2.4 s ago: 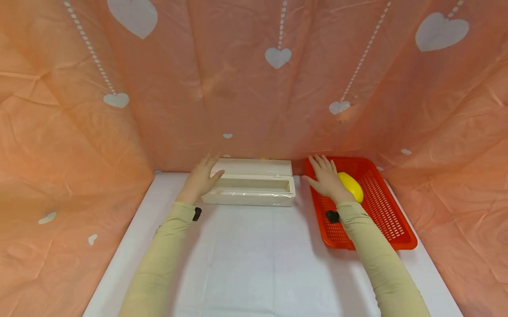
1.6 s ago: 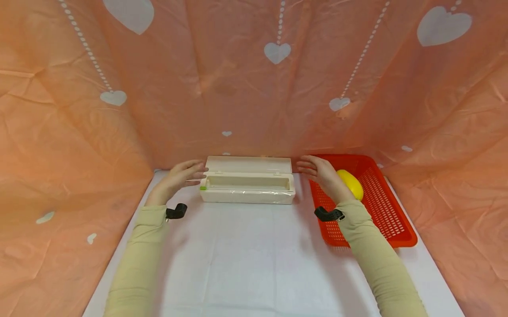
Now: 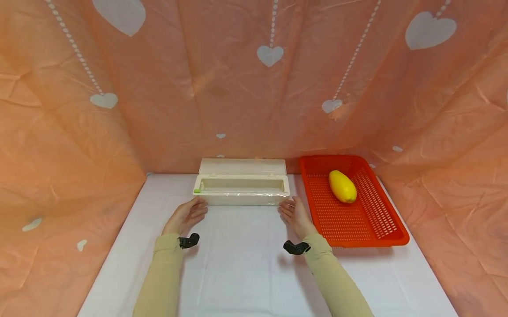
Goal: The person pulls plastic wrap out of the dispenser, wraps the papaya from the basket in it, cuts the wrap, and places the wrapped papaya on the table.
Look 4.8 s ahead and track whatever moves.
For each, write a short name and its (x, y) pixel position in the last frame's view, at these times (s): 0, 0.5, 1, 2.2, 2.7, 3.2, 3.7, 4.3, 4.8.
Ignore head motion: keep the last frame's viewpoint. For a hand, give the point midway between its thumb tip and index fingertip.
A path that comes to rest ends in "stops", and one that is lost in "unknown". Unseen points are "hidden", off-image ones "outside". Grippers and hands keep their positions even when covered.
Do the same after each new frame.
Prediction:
clear plastic wrap sheet: (242, 197) (242, 198) (242, 194) (242, 185) (242, 178) (242, 175) (241, 173) (242, 171) (243, 168)
left hand: (200, 200) (202, 199) (199, 193) (193, 177) (192, 169) (191, 169) (189, 166) (190, 153) (192, 148)
right hand: (285, 200) (277, 199) (278, 194) (281, 174) (283, 168) (283, 161) (281, 156) (286, 153) (287, 152)

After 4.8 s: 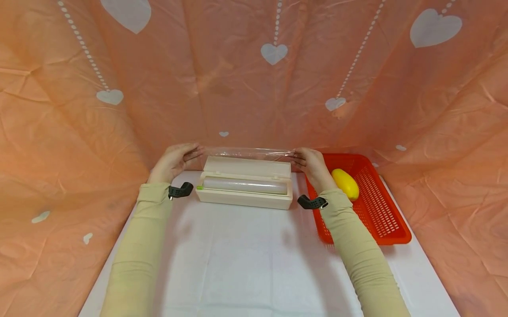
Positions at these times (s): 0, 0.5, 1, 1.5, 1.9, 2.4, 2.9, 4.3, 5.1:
clear plastic wrap sheet: (246, 165) (247, 162) (246, 159) (246, 158) (247, 156) (246, 153) (246, 150) (246, 146) (246, 144)
left hand: (195, 145) (196, 139) (193, 135) (193, 134) (193, 129) (192, 124) (190, 120) (188, 111) (188, 106)
right hand: (290, 149) (292, 146) (292, 141) (292, 138) (295, 135) (295, 129) (297, 124) (299, 117) (301, 112)

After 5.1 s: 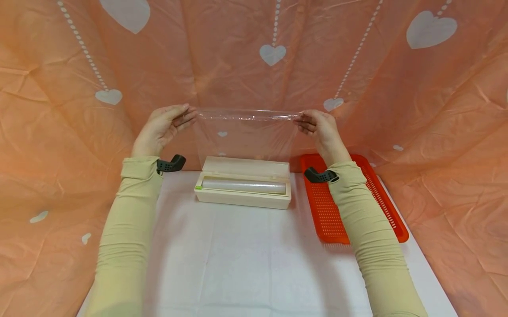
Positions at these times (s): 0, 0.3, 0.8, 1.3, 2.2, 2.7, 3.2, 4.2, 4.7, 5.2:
clear plastic wrap sheet: (245, 144) (245, 142) (244, 149) (244, 157) (235, 224) (239, 237) (239, 241) (239, 243) stops
left hand: (187, 106) (186, 102) (184, 113) (179, 125) (175, 235) (186, 275) (186, 282) stops
right hand: (299, 112) (300, 108) (298, 117) (299, 128) (277, 247) (276, 270) (280, 285) (285, 291) (290, 265) (289, 225)

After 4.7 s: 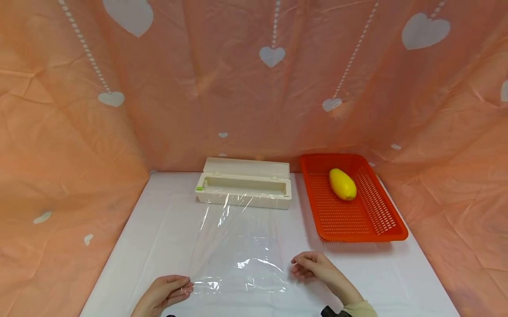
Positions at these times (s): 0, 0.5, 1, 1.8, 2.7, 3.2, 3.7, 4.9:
right hand: (292, 264) (290, 224) (292, 203) (289, 197) (337, 167) (366, 167) (359, 176) (346, 183)

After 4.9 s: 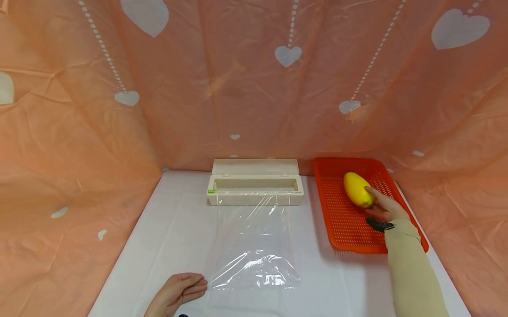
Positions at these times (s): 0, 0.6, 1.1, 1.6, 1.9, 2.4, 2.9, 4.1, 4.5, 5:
yellow papaya: (359, 190) (333, 179) (283, 207) (258, 243) (255, 248) (256, 249) stops
right hand: (362, 189) (340, 178) (290, 201) (263, 236) (260, 240) (260, 242) stops

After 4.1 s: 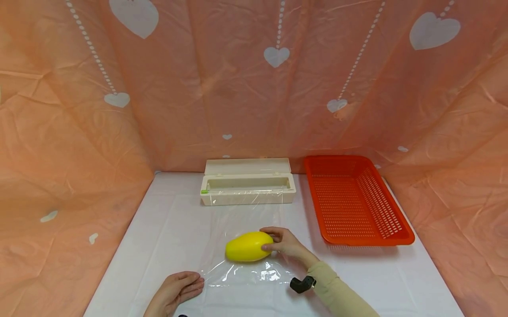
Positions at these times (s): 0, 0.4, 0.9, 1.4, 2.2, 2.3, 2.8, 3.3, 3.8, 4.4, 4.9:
clear plastic wrap sheet: (247, 240) (247, 240) (247, 240) (247, 240) (247, 240) (247, 240) (247, 240) (246, 240) (247, 239) (246, 230) (247, 227)
yellow papaya: (249, 247) (249, 246) (249, 247) (250, 249) (251, 255) (251, 255) (251, 255) (250, 274) (249, 269) (247, 239) (246, 235)
right hand: (257, 240) (257, 240) (257, 240) (257, 241) (288, 248) (289, 254) (284, 281) (285, 281) (286, 281) (287, 255) (288, 244)

